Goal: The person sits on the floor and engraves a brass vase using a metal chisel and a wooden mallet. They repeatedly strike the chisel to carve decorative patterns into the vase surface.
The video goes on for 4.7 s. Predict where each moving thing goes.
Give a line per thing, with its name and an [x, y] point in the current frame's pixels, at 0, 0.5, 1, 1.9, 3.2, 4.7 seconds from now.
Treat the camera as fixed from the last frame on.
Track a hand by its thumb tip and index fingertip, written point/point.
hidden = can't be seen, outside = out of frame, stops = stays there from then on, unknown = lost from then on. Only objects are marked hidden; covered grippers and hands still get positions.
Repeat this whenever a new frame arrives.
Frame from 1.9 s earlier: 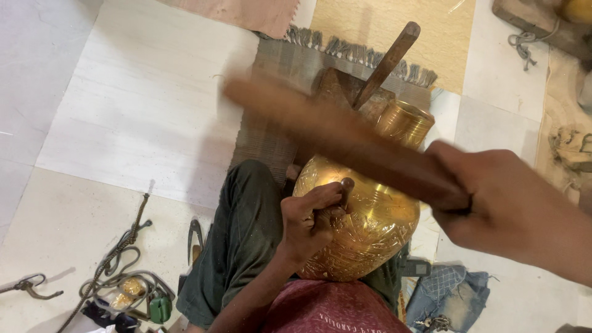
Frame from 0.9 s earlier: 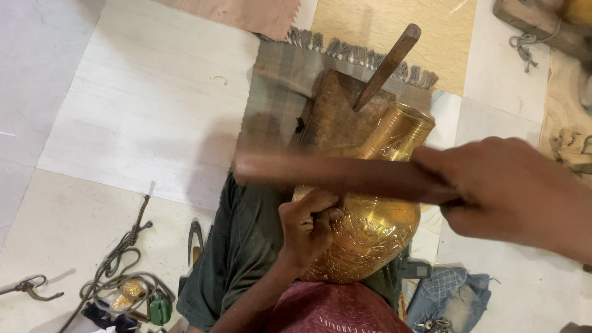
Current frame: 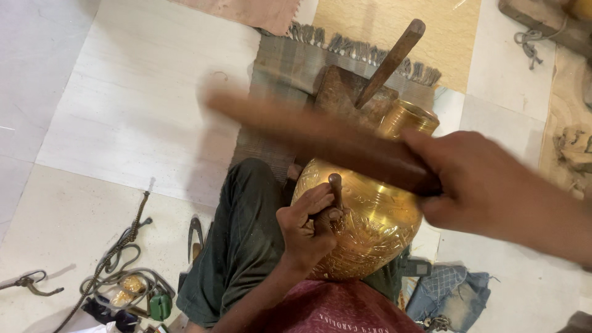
wooden mallet stick: [322, 139] [321, 156] [334, 172] [328, 180] [313, 169] [308, 175]
small metal chisel: [336, 191] [335, 195] [336, 199] [329, 206] [321, 200] [322, 204]
left hand: [329, 205]/[336, 184] [322, 208]/[332, 182] [328, 203]/[333, 183] [323, 203]/[334, 197] [323, 199]/[326, 198] [319, 199]/[329, 201]
right hand: [416, 201]/[403, 171] [423, 205]/[402, 163] [442, 194]/[428, 177] [428, 201]/[408, 185] [414, 179]/[400, 163] [393, 166]/[384, 154]

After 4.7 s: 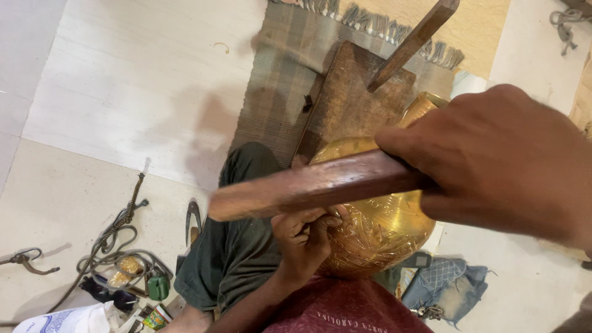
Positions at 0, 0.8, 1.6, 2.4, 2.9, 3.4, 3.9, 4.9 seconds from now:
wooden mallet stick: [319, 184] [271, 155] [291, 169] [269, 167] [293, 181] [239, 161] [245, 165] [273, 161]
small metal chisel: [331, 212] [320, 202] [319, 202] [311, 203] [318, 209] [307, 202] [308, 205] [298, 197]
left hand: [329, 205]/[340, 210] [327, 209]/[333, 202] [324, 207]/[331, 203] [319, 207]/[324, 203] [324, 213]/[322, 203] [319, 207]/[314, 199] [317, 214]/[315, 206] [309, 200]/[296, 188]
right hand: [423, 183]/[413, 167] [394, 178]/[384, 152] [391, 182]/[389, 170] [391, 177]/[385, 162] [389, 176]/[392, 161] [380, 173]/[368, 160] [346, 169]/[339, 154] [380, 178]/[374, 166]

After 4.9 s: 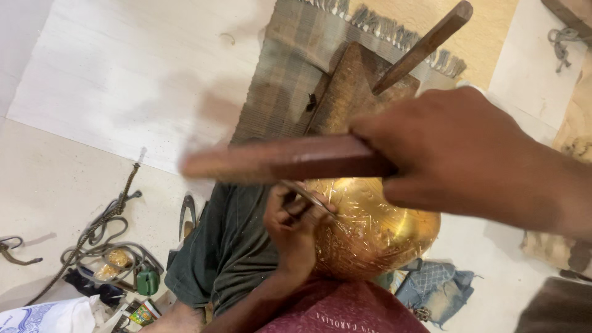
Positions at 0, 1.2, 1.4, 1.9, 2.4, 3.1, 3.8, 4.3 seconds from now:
wooden mallet stick: [289, 159] [439, 292] [434, 291] [461, 275] [451, 263] [451, 243] [562, 182] [484, 209]
small metal chisel: [308, 197] [408, 148] [424, 162] [394, 161] [334, 171] [474, 237] [462, 236] [448, 233]
engraved brass vase: [377, 203] [404, 238] [404, 246] [399, 238] [376, 208] [377, 193] stops
left hand: [319, 201]/[306, 188] [449, 141]/[462, 107] [458, 160]/[471, 124] [408, 178]/[396, 146] [348, 186]/[337, 160] [452, 249]/[480, 227] [433, 245]/[468, 227] [421, 251]/[453, 220]
right hand: [400, 183]/[393, 171] [394, 320]/[395, 306] [389, 322]/[392, 305] [419, 296]/[421, 279] [410, 281]/[405, 266] [434, 285]/[446, 280] [558, 293]/[559, 282] [548, 281]/[553, 260]

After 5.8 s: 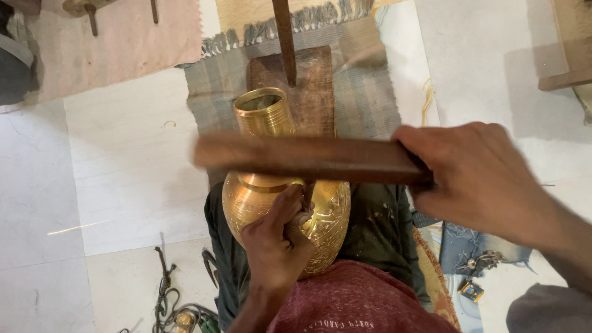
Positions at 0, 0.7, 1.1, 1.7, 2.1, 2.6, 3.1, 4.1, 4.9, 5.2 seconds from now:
wooden mallet stick: [313, 158] [288, 191] [308, 182] [254, 130] [281, 148] [276, 186] [268, 199] [396, 95] [355, 147] [298, 206]
small metal chisel: [307, 196] [306, 206] [305, 212] [304, 205] [301, 206] [303, 215] [284, 216] [242, 219] [301, 209] [292, 215]
left hand: [288, 219]/[297, 185] [289, 225]/[291, 196] [286, 222]/[297, 191] [292, 234]/[292, 201] [291, 226]/[293, 200] [292, 234]/[294, 205] [289, 230]/[288, 208] [271, 228]/[252, 216] [289, 237]/[292, 203] [289, 237]/[288, 208]
right hand: [418, 187]/[405, 166] [404, 199]/[390, 177] [401, 189]/[391, 174] [382, 195]/[378, 178] [394, 197]/[383, 177] [402, 188]/[390, 173] [393, 199]/[374, 182] [370, 186]/[380, 184] [422, 248]/[423, 213] [420, 244]/[397, 205]

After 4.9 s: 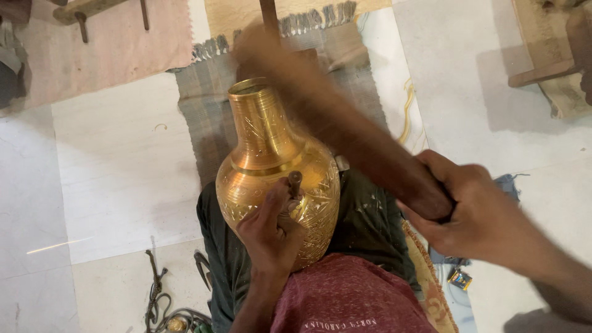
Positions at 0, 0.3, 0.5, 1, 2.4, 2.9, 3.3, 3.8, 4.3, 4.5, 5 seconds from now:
wooden mallet stick: [342, 125] [291, 179] [287, 182] [294, 157] [258, 206] [288, 175] [300, 197] [273, 199] [277, 195] [245, 155] [260, 181]
small metal chisel: [294, 186] [286, 191] [280, 194] [264, 203] hidden [286, 204] hidden hidden hidden hidden [287, 211]
left hand: [283, 214]/[285, 179] [283, 215]/[281, 185] [286, 208]/[286, 188] [273, 209]/[263, 193] [285, 225]/[278, 212] [276, 218]/[274, 192] [280, 220]/[284, 198] [280, 220]/[274, 200] [279, 224]/[275, 199] [276, 220]/[272, 195] [282, 223]/[275, 200]
right hand: [408, 215]/[407, 183] [406, 206]/[383, 173] [397, 205]/[374, 172] [365, 217]/[352, 183] [375, 220]/[359, 201] [401, 226]/[369, 180] [414, 228]/[389, 189] [391, 218]/[381, 199] [403, 226]/[387, 203] [389, 225]/[372, 191] [403, 224]/[377, 179]

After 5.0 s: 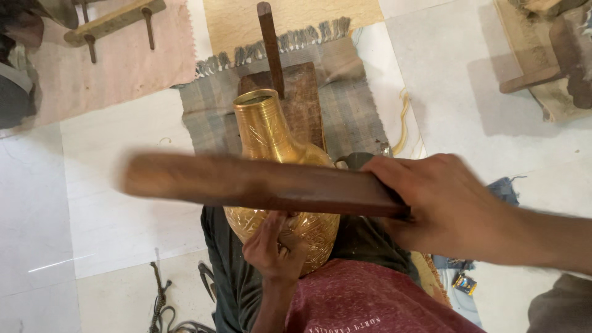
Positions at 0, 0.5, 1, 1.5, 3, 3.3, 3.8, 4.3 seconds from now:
wooden mallet stick: [264, 185] [271, 190] [284, 198] [283, 210] [309, 202] [370, 174] [363, 201] [299, 177]
small metal chisel: [290, 215] [288, 216] hidden hidden [291, 217] [238, 213] [279, 205] [280, 202]
left hand: [285, 227]/[278, 205] [280, 221]/[280, 203] [290, 227]/[280, 205] [280, 227]/[285, 208] [284, 226]/[285, 210] [250, 221]/[243, 205] [265, 224]/[270, 198] [264, 221]/[271, 199]
right hand: [400, 222]/[374, 180] [394, 217]/[371, 190] [398, 228]/[381, 197] [384, 233]/[364, 192] [409, 248]/[387, 210] [357, 235]/[365, 224] [369, 258]/[378, 245] [387, 227]/[383, 201]

